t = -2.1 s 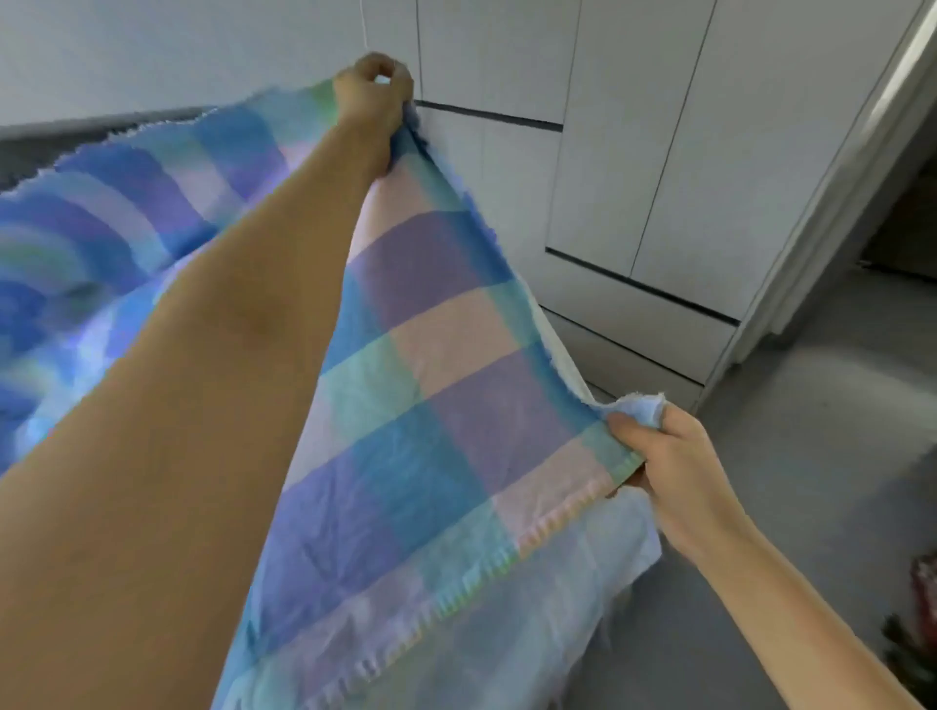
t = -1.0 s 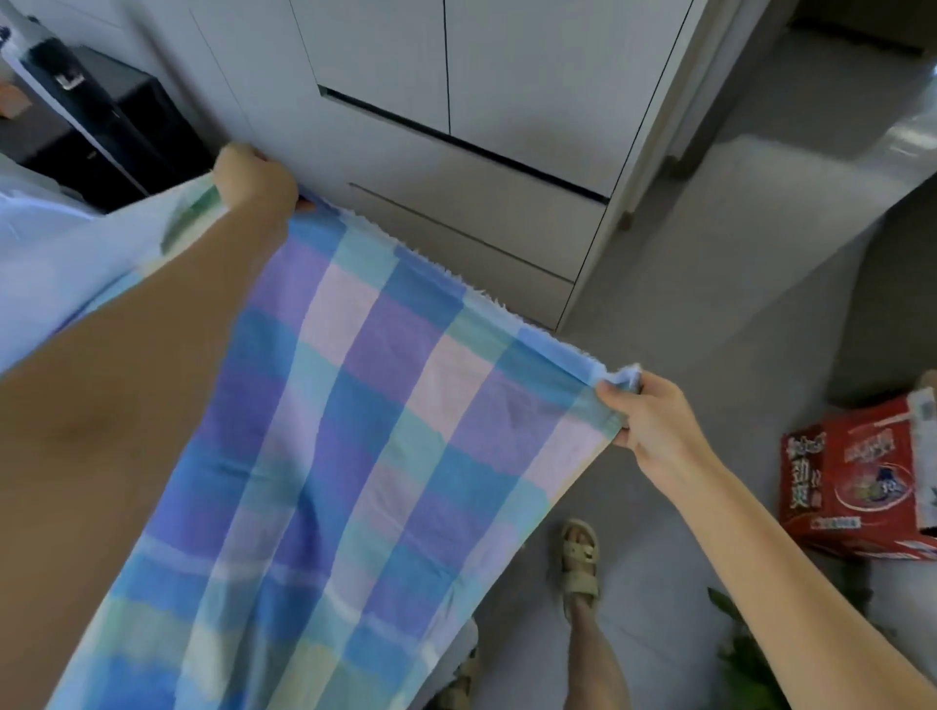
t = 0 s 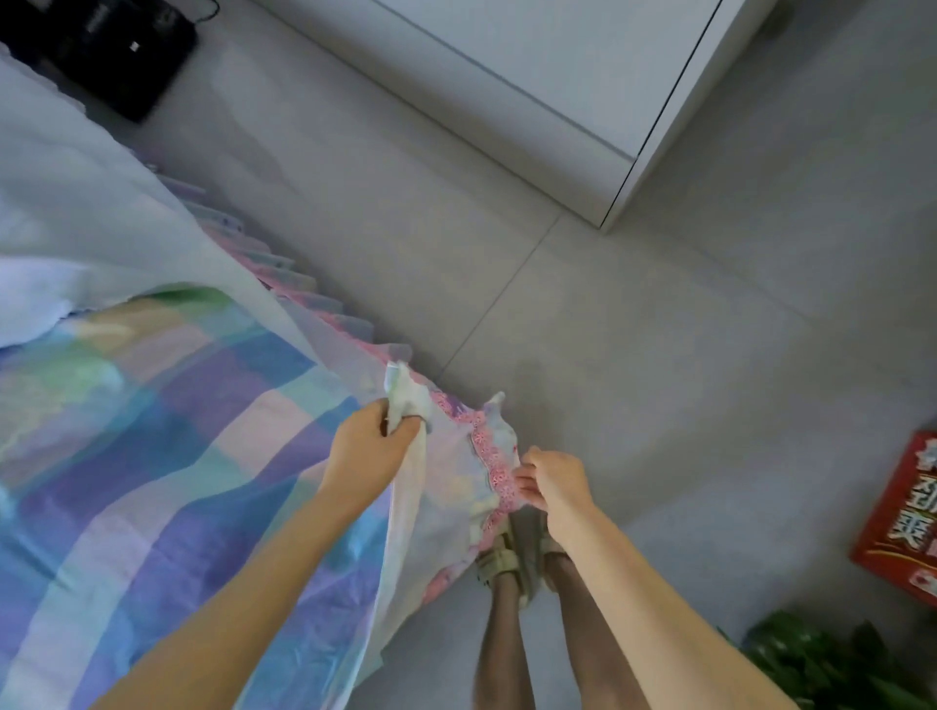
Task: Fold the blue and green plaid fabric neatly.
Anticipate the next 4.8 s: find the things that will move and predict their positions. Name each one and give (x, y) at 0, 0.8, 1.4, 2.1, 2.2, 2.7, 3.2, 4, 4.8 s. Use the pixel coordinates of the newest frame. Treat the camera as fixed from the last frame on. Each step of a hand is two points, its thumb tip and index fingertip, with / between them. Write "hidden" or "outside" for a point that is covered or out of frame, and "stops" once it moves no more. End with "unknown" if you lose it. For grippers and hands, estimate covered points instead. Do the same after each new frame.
blue and green plaid fabric: (161, 454) (101, 441) outside outside outside outside outside outside hidden
left hand: (414, 415)/(413, 429) (221, 431)/(219, 428) (62, 512)/(82, 478) (109, 479)/(106, 505) (149, 469)/(162, 487) outside (105, 524)/(156, 564) unknown
right hand: (525, 453)/(518, 459) (418, 508)/(435, 533) (385, 550)/(361, 566) (476, 516)/(484, 481) (425, 469)/(435, 481) (403, 499)/(361, 460) outside/(49, 708) unknown

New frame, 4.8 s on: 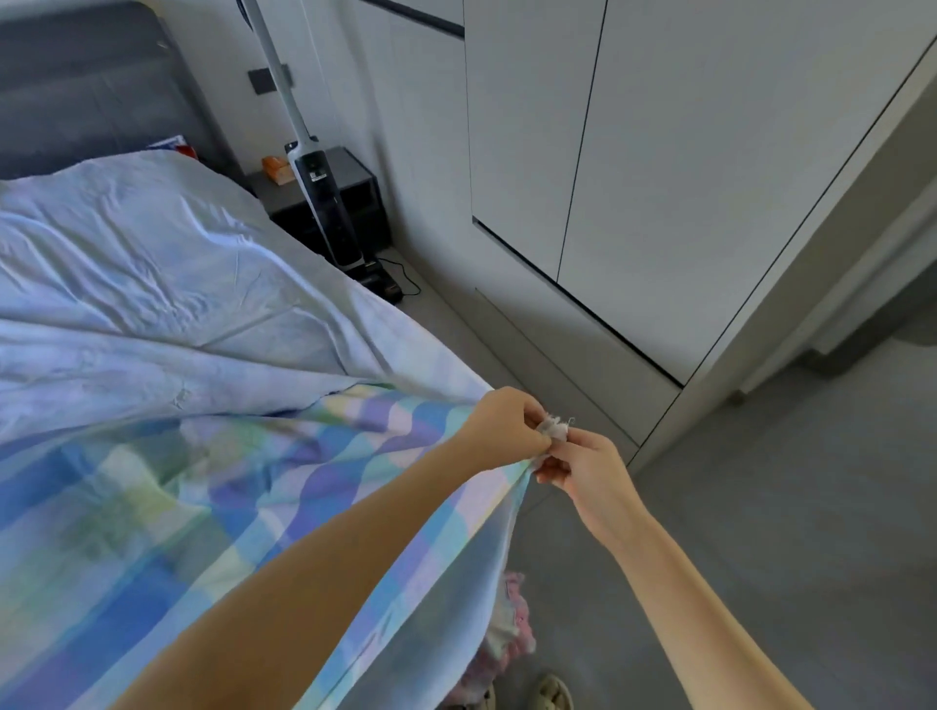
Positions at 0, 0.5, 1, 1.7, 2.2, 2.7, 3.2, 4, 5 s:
blue and green plaid fabric: (220, 432) (190, 448) (144, 473) (83, 573) (63, 591) (20, 573) (153, 592) (56, 664) outside
left hand: (550, 436)/(541, 442) (535, 448)/(530, 436) (423, 506)/(407, 513) (428, 622)/(428, 630) outside outside outside outside outside
right hand: (544, 448)/(525, 444) (520, 431)/(502, 439) (499, 401)/(483, 409) (482, 415)/(471, 420) (509, 411)/(507, 417) (511, 508)/(508, 515) (564, 546)/(554, 548) outside outside

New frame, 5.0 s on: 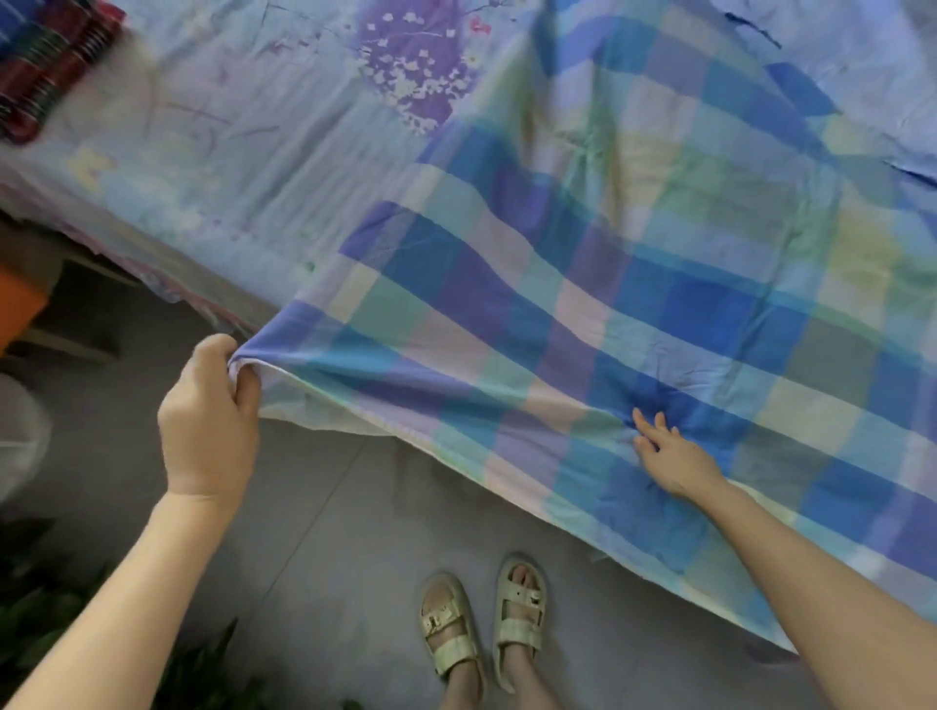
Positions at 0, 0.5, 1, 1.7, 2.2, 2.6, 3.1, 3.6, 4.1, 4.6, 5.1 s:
blue and green plaid fabric: (688, 234) (693, 234) (707, 219) (790, 225) (776, 153) (743, 213) (804, 286) (857, 308) (894, 322) outside outside
left hand: (241, 377)/(232, 368) (185, 244)/(173, 245) (154, 243)/(186, 243) (220, 179)/(204, 147) outside (107, 299)/(115, 279) (518, 506)/(550, 474) (609, 509)/(627, 490) (646, 586)/(652, 593) (884, 591)/(874, 581) outside
right hand: (635, 434)/(637, 405) (640, 439)/(639, 406) (636, 439)/(641, 410) (500, 440)/(486, 445) (574, 491)/(592, 502) (498, 501)/(516, 502) (586, 510)/(585, 516) (725, 589)/(735, 597) (825, 630)/(812, 616) outside outside

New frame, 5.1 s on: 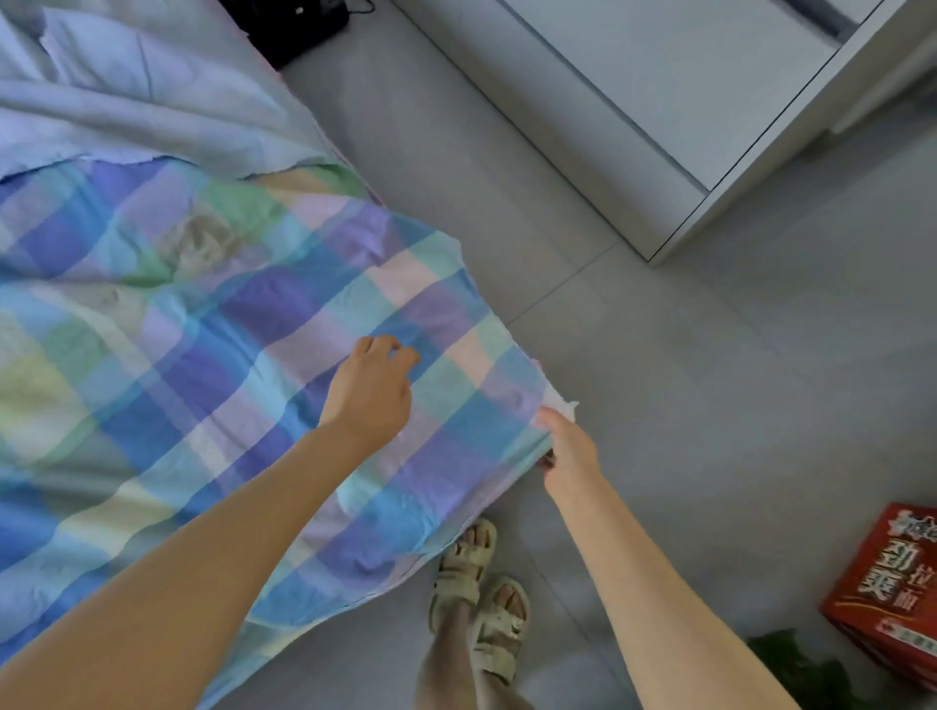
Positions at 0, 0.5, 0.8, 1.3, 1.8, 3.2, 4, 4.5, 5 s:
blue and green plaid fabric: (190, 315) (294, 268) (312, 257) (334, 244) (360, 234) (27, 304) (27, 304) (38, 182) outside
left hand: (399, 373)/(410, 349) (594, 355)/(566, 349) (612, 345)/(593, 334) (608, 388)/(615, 366) (696, 269)/(684, 279) (357, 111)/(382, 107) (110, 69)/(126, 72) (94, 28)/(104, 29) (86, 63)/(72, 81)
right hand: (531, 418)/(537, 416) (591, 347)/(582, 339) (611, 304)/(587, 321) (617, 313)/(620, 309) (670, 351)/(683, 345) outside outside outside outside

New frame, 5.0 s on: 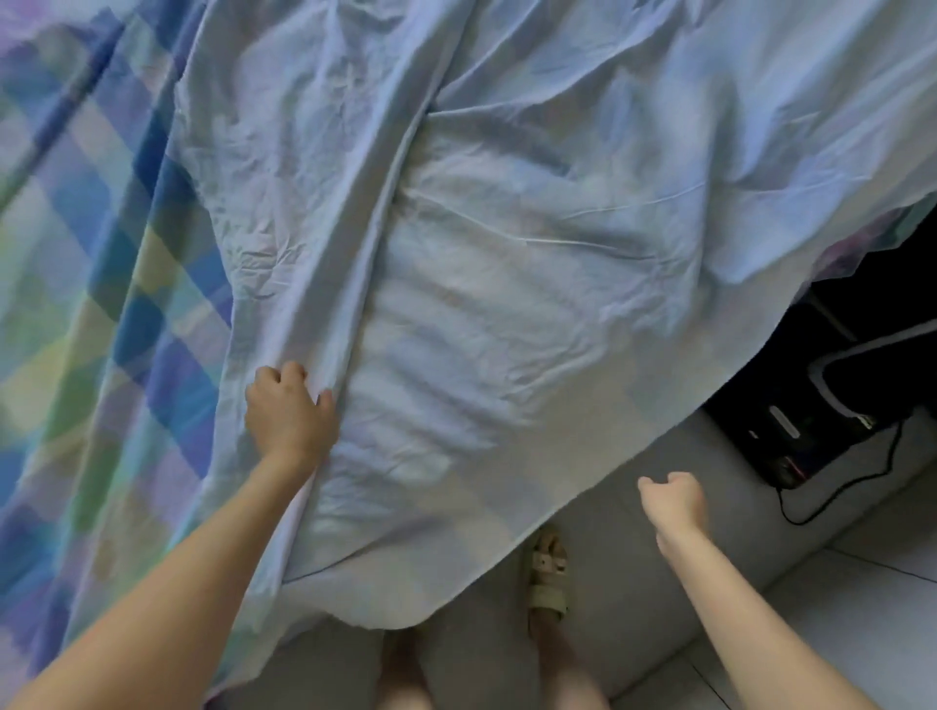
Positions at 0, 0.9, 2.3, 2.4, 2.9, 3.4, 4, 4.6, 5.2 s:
blue and green plaid fabric: (351, 278) (249, 321) (228, 343) (228, 343) (173, 379) (158, 418) (415, 244) (415, 244) (471, 140)
left hand: (322, 390)/(298, 381) (287, 420)/(252, 442) outside outside outside outside outside (301, 333)/(312, 321) (419, 215)/(403, 239)
right hand: (644, 476)/(668, 473) (311, 283)/(326, 270) (160, 619)/(168, 632) (93, 648)/(110, 653) outside outside outside (528, 321)/(523, 332) (638, 200)/(632, 207)

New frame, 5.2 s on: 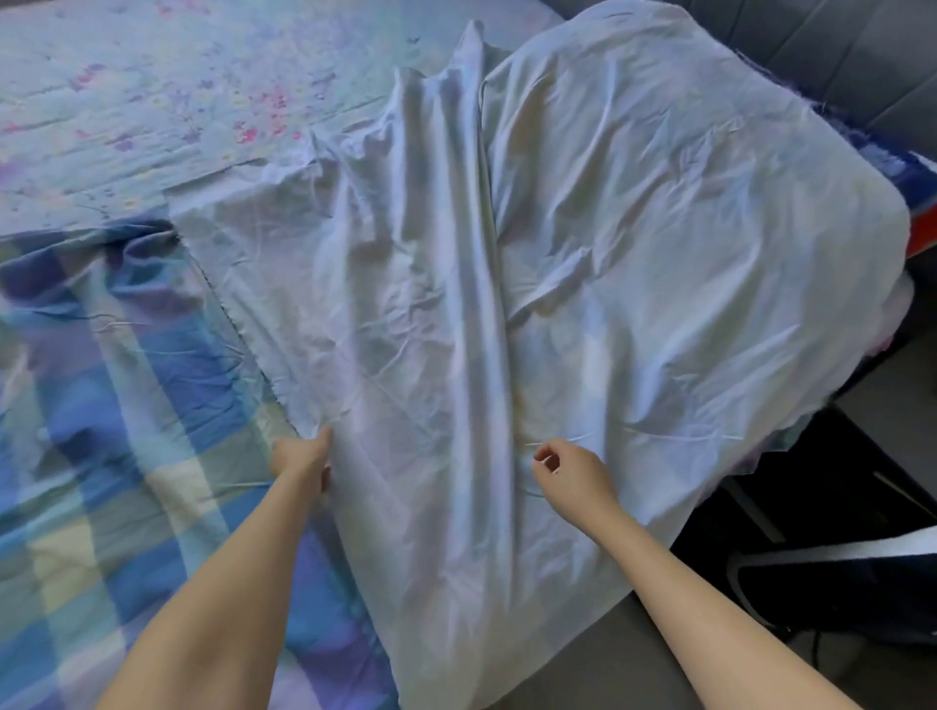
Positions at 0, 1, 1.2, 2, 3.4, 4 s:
blue and green plaid fabric: (395, 359) (469, 321) (536, 284) (623, 210) (604, 50) (528, 7)
left hand: (334, 432)/(317, 450) (342, 337)/(321, 354) (435, 251)/(434, 248) (739, 227)/(698, 219) outside outside
right hand: (538, 459)/(535, 458) (646, 364)/(634, 363) (671, 344)/(670, 336) (893, 277)/(901, 259) outside outside/(922, 40)

